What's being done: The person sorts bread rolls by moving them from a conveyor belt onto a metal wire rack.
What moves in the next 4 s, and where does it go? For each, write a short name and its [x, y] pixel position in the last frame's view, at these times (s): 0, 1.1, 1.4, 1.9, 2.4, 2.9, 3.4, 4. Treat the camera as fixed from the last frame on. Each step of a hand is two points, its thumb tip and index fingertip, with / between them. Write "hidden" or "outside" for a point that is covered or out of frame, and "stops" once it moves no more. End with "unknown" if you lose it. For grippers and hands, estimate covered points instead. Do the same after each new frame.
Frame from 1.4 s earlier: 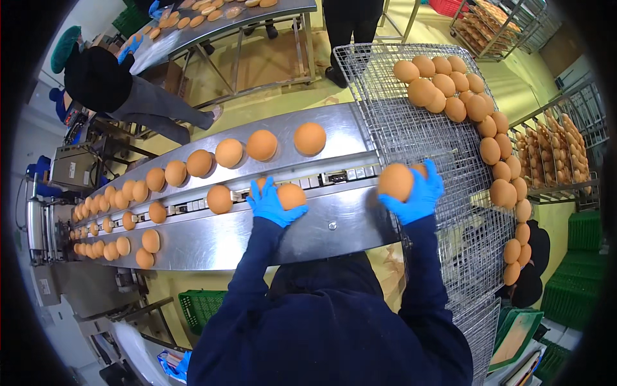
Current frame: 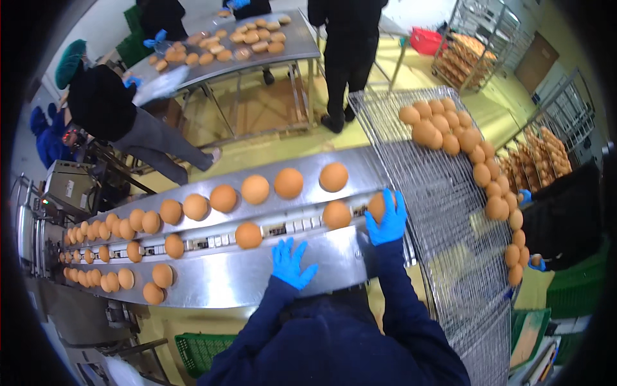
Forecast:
round bread roll: [380, 206] [233, 243] [233, 243] [233, 243] [233, 243] [233, 243] hidden hidden
round bread roll: hidden [424, 120] [422, 137] [238, 223] [192, 232] stops
round bread roll: hidden [425, 145] [437, 157] [286, 215] [265, 246] [307, 223] [227, 244] [227, 244]
round bread roll: hidden [482, 162] [465, 174] [344, 216] [264, 223] [265, 218] stops
round bread roll: hidden hidden hidden [449, 163] [449, 163] [449, 163] [453, 170] [313, 221]
round bread roll: hidden hidden hidden [471, 210] [471, 210] [471, 210] [474, 199] [438, 202]
left hand: [316, 269]/[304, 243] [429, 143]/[419, 118] [438, 163]/[427, 142] [280, 235]/[262, 209] [262, 258]/[237, 227] [319, 236]/[319, 215] [448, 183]/[460, 161] [324, 229]/[317, 211]
right hand: [366, 216]/[386, 192] [462, 176]/[477, 167] [452, 183]/[467, 174] [361, 217]/[381, 195] [297, 247]/[300, 228] [450, 228]/[468, 217] [464, 212]/[481, 190] [429, 219]/[441, 187]

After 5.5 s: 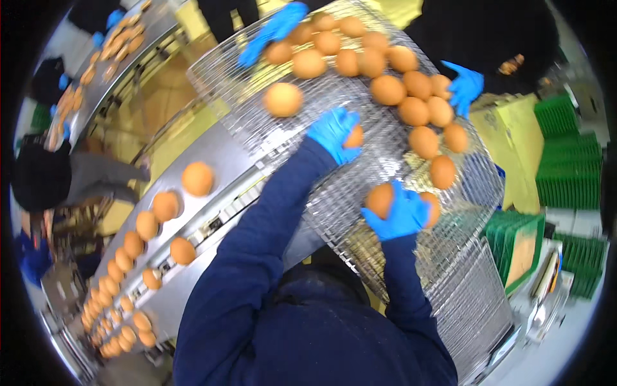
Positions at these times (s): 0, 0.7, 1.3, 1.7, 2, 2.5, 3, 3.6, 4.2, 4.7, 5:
round bread roll: [352, 137] [165, 267] [141, 288] [141, 288] hidden hidden hidden hidden hidden hidden hidden
round bread roll: [382, 201] [290, 206] [227, 208] [134, 292] [134, 292] [134, 292] [134, 292] hidden hidden hidden hidden
round bread roll: [426, 209] [239, 226] [237, 206] [163, 261] [163, 261] [163, 261] [163, 261] [163, 261] hidden hidden hidden
round bread roll: hidden [330, 138] [330, 138] [335, 142] [417, 178] [354, 225] [196, 261] [159, 276] stops
round bread roll: hidden [286, 48] [286, 48] [286, 48] [282, 45] [202, 227] [146, 284] [109, 330] [109, 330] hidden hidden
round bread roll: hidden [316, 61] [316, 61] [316, 61] [318, 60] [241, 235] [194, 280] [195, 293] [220, 223] [170, 259] [170, 259]
round bread roll: hidden [446, 176] [446, 176] [446, 176] [449, 164] [373, 213] [174, 256] [127, 309] [127, 309] [127, 309] hidden
round bread roll: hidden hidden hidden [459, 141] [459, 141] [459, 141] [459, 141] [459, 141] [459, 141] [456, 128] [433, 137]
left hand: [356, 150]/[355, 116] [206, 253]/[192, 239] [235, 239]/[226, 221] [314, 123]/[289, 81] [332, 79]/[302, 42] [269, 244]/[240, 214] [227, 276]/[196, 255] [249, 278]/[215, 243] [245, 252]/[229, 222] [410, 144]/[409, 97] [419, 137]/[405, 100]
right hand: [369, 211]/[401, 183] [260, 247]/[270, 209] [271, 194]/[283, 174] [326, 155]/[351, 123] [400, 196]/[424, 165] [354, 235]/[380, 200] [234, 243]/[244, 202] [232, 285]/[216, 260] [264, 207]/[263, 184] [423, 142]/[448, 113] [424, 128]/[447, 112]

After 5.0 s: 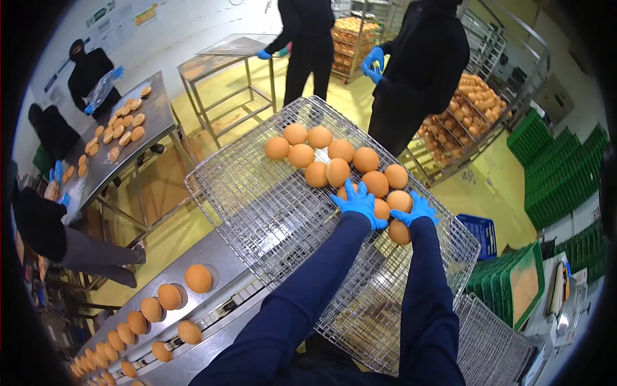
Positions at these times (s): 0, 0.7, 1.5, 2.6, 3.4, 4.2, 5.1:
round bread roll: [347, 193] [190, 329] [151, 360] hidden hidden hidden hidden
round bread roll: [378, 209] [217, 330] [227, 350] [204, 326] [204, 326] [204, 326] hidden
round bread roll: [398, 202] [259, 287] [229, 307] [187, 335] [187, 335] hidden hidden
round bread roll: [392, 226] [242, 305] [156, 359] [156, 359] hidden hidden hidden
round bread roll: [400, 232] [400, 232] [400, 232] [360, 203] [247, 333] [233, 315] [171, 337]
round bread roll: [374, 184] [374, 184] [374, 184] [375, 175] [216, 328] [140, 369] [140, 369]
round bread roll: [337, 172] [337, 172] [337, 172] [341, 168] [218, 323] [214, 358] [248, 287]
round bread roll: [317, 175] [317, 175] [317, 175] [318, 167] [184, 330] [121, 379] [121, 379]
left hand: [385, 226]/[370, 195] [231, 337]/[205, 322] [241, 355]/[219, 336] [353, 185]/[322, 159] [230, 327]/[214, 315] [239, 357]/[214, 340] [246, 313]/[205, 271]
right hand: [390, 215]/[411, 193] [269, 287]/[282, 252] [257, 306]/[266, 287] [358, 225]/[360, 188] [276, 334]/[276, 299] [257, 298]/[268, 275] [259, 305]/[255, 288]

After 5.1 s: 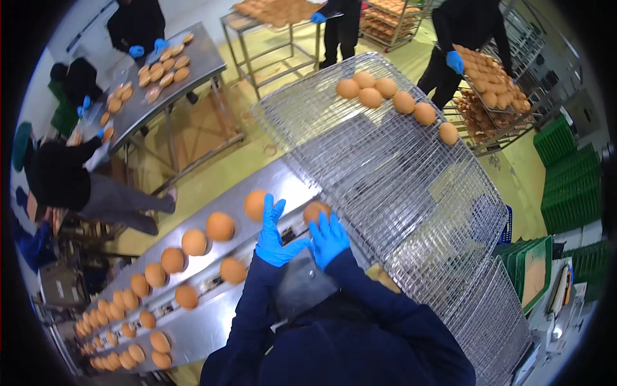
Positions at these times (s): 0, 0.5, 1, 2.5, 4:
round bread roll: [316, 213] [275, 240] [236, 266] hidden hidden
round bread roll: [347, 89] [342, 88] [324, 187] hidden hidden
round bread roll: [370, 97] [368, 100] [356, 205] [226, 300] [185, 332]
round bread roll: [447, 133] [450, 134] [419, 148] hidden hidden
round bread roll: [424, 113] [423, 115] [398, 150] hidden hidden
round bread roll: [363, 80] [363, 80] [363, 80] hidden [199, 324]
round bread roll: [386, 88] [386, 88] [386, 88] [375, 102] [230, 270]
round bread roll: [404, 102] [404, 102] [404, 102] [389, 92] [262, 256]
left hand: [309, 242]/[269, 196] [376, 114]/[351, 86] [360, 225]/[339, 192] [374, 112]/[365, 95] [217, 328]/[189, 311]
right hand: [316, 239]/[316, 220] [414, 115]/[439, 118] [391, 164]/[412, 149] [376, 102]/[395, 94] [254, 265]/[257, 241]

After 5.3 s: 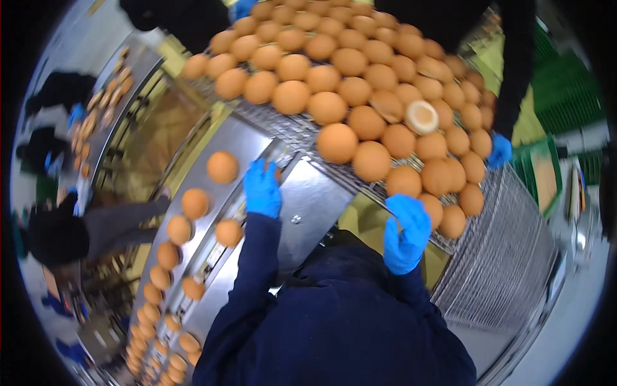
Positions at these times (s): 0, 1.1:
round bread roll: [336, 143] [256, 208]
round bread roll: [403, 183] [338, 218]
round bread roll: [428, 211] [352, 189]
left hand: [274, 180]/[272, 161] [277, 213]/[242, 201]
right hand: [384, 221]/[393, 204] [330, 246]/[345, 190]

